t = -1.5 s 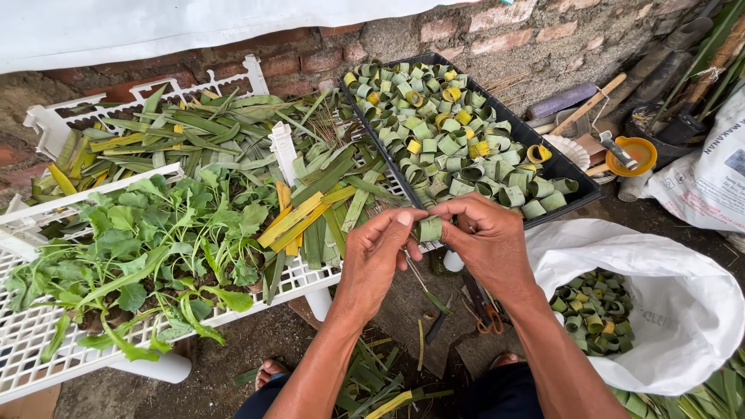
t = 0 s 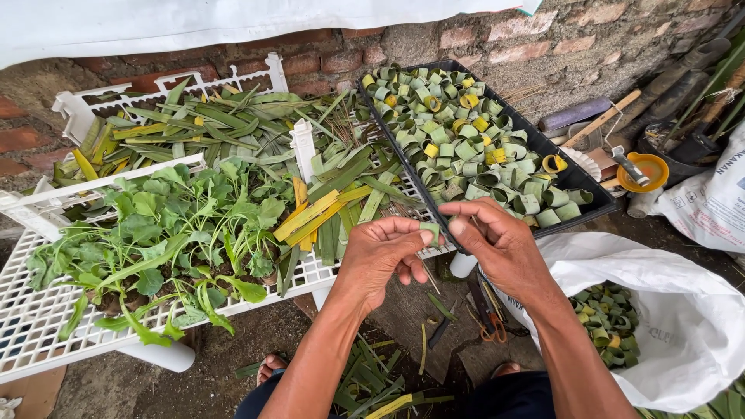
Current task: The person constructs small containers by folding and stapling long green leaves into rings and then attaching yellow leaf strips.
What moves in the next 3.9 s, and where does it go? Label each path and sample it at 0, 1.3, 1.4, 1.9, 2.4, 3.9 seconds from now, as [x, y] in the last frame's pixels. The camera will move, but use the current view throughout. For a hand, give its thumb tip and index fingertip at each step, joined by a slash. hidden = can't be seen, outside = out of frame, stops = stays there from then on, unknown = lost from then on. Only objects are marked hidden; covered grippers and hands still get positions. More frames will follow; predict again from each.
green leaf ring: [430, 233] [432, 221] [430, 218] [437, 228] [447, 241] hidden
left hand: [432, 237]/[428, 233] [418, 228]/[434, 229] [419, 229]/[431, 224] [438, 239]/[433, 232] [441, 242]/[445, 243] [477, 139]/[481, 105]
right hand: [456, 223]/[445, 207] [438, 235]/[431, 223] [437, 232]/[430, 221] [453, 234]/[441, 226] [468, 242]/[453, 239] [585, 198]/[581, 194]

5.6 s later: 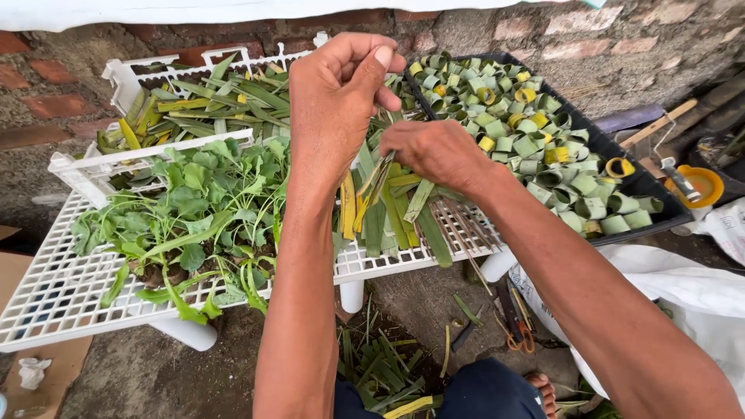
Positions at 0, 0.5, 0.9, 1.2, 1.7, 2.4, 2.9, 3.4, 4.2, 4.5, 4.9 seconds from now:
bunch of green and yellow leaf strips: [378, 180] [407, 167] [411, 193] [424, 203] [415, 195] [418, 183] [423, 166] [399, 167] [406, 175] [442, 177] [450, 207]
left hand: [385, 49]/[398, 49] [362, 119]/[419, 163] [420, 136]/[429, 135] [409, 142]/[423, 146] [372, 137]/[396, 138] [408, 131]/[415, 125] [433, 141]/[434, 136] [418, 153]/[409, 155] [403, 141]/[412, 149] [470, 167]/[463, 168] [462, 197]/[469, 195]
right hand: [401, 140]/[382, 157] [419, 136]/[396, 137] [430, 182]/[414, 183] [440, 200]/[455, 205] [465, 196]/[459, 198] [474, 215]/[450, 220] [482, 205]/[444, 210] [521, 203]/[484, 209] [500, 217]/[460, 240] [549, 199]/[478, 225] [525, 222]/[520, 198]

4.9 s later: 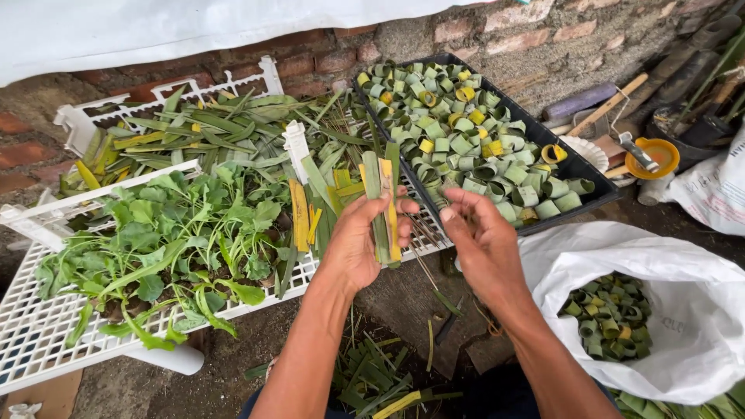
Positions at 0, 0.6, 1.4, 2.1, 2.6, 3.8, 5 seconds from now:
bunch of green and yellow leaf strips: [382, 207] [396, 220] [411, 190] [431, 213] [381, 202] [403, 210] [390, 204]
yellow leaf strip: [390, 209] [426, 232] [449, 203] [473, 224] [432, 217] [445, 229] [446, 225]
green leaf strip: hidden [438, 173] [429, 172] [452, 207] [400, 190] [422, 202] [416, 195]
left hand: [393, 197]/[404, 193] [432, 225]/[425, 224] [441, 195]/[448, 207] [463, 237]/[458, 236] [424, 213]/[412, 199] [444, 228]/[434, 224] [441, 226]/[434, 221]
right hand: [449, 213]/[446, 191] [446, 206]/[451, 179] [467, 167]/[475, 157] [495, 193]/[492, 170] [445, 223]/[448, 204] [454, 218]/[450, 209] [457, 221]/[448, 223]

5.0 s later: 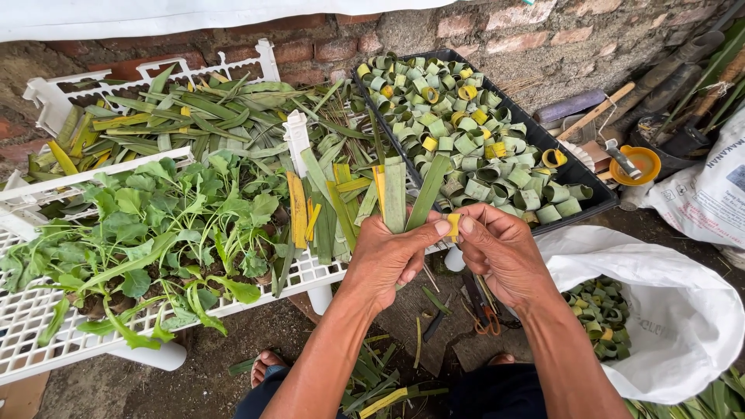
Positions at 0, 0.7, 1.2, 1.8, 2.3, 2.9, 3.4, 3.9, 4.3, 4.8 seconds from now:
bunch of green and yellow leaf strips: [398, 203] [397, 200] [397, 203] [396, 201] [393, 198] [436, 225] [433, 224] [416, 235] [371, 204] [396, 210]
yellow leaf strip: [453, 226] [448, 219] [451, 226] [451, 228] [430, 210] hidden hidden hidden [420, 218] [447, 234]
green leaf strip: [426, 194] [424, 191] [429, 194] [430, 194] [420, 187] hidden hidden hidden [401, 193] [425, 205]
left hand: [450, 227]/[442, 221] [449, 222]/[438, 216] [446, 226]/[439, 221] [449, 229]/[442, 224] [428, 207]/[422, 201] [440, 220]/[446, 214] [436, 223]/[442, 211] [419, 237]/[427, 228] [413, 222]/[413, 218] [440, 243]/[437, 232]
right hand: [463, 222]/[453, 223] [457, 221]/[445, 208] [467, 218]/[444, 213] [465, 216]/[446, 215] [451, 228]/[448, 208] [455, 232]/[448, 223] [454, 232]/[443, 243] [437, 241]/[428, 250] [442, 229]/[429, 218] [463, 236]/[450, 231]

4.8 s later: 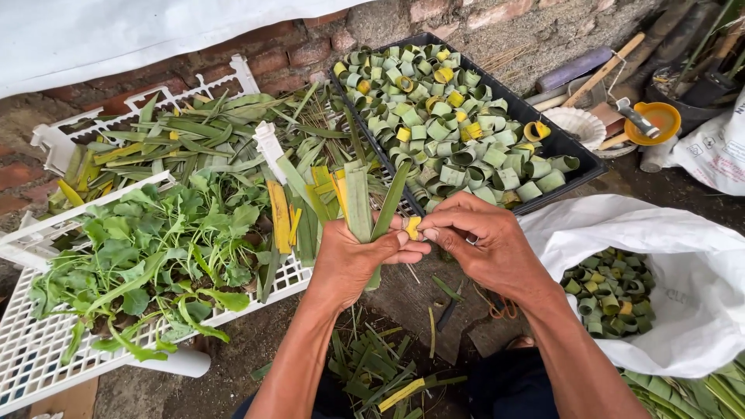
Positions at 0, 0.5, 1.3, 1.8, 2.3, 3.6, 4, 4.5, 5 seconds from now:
bunch of green and yellow leaf strips: [363, 209] [366, 213] [391, 217] [350, 200] [347, 214] [379, 227] [382, 227] [375, 219] [367, 215]
yellow leaf strip: [414, 228] [416, 234] [405, 219] [398, 209] hidden hidden hidden hidden hidden
green leaf strip: [391, 201] [397, 208] [387, 195] [381, 187] [361, 218] [416, 242] [420, 251] [429, 221] [413, 220]
left hand: [409, 238]/[408, 226] [410, 245]/[411, 236] [390, 217]/[398, 208] [400, 218]/[394, 215] [362, 204]/[372, 200] [417, 236]/[412, 241] [422, 241]/[417, 247] [411, 231]/[417, 234] [400, 222]/[391, 191]
right hand: [429, 229]/[414, 225] [427, 232]/[414, 229] [406, 214]/[398, 213] [396, 203]/[400, 209] [490, 159]/[501, 141] [432, 198]/[429, 182] [434, 203]/[421, 195] [433, 201]/[427, 193] [416, 217]/[415, 208]

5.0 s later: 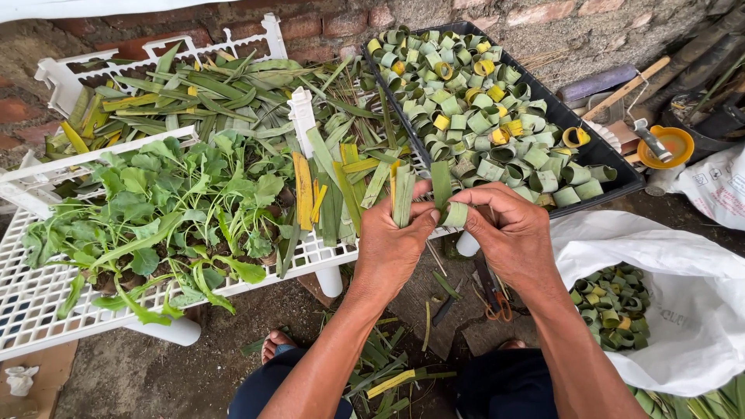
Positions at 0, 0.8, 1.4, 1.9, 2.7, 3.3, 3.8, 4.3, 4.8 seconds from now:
bunch of green and yellow leaf strips: [402, 200] [406, 202] [410, 202] [396, 203] [389, 194] [415, 202] [442, 219] [385, 189] [359, 175]
green leaf strip: [452, 211] [450, 221] [447, 218] [446, 224] [429, 198] hidden hidden [437, 200] [413, 174]
thin wooden pin stick: hidden hidden hidden [458, 221] [443, 213] [442, 212] hidden hidden hidden
left hand: [436, 211]/[429, 178] [434, 204]/[446, 209] [446, 226]/[442, 222] [448, 226]/[442, 219] [431, 204]/[423, 193] [431, 207]/[435, 199] [431, 219]/[449, 206] [433, 213]/[431, 204] [408, 169]/[411, 178]
right hand: [457, 207]/[458, 198] [455, 215]/[457, 205] [463, 218]/[461, 209] [468, 211]/[457, 213] [447, 229]/[446, 201] [443, 224]/[445, 200] [455, 225]/[451, 224] [465, 216]/[448, 203] [442, 192]/[424, 172]

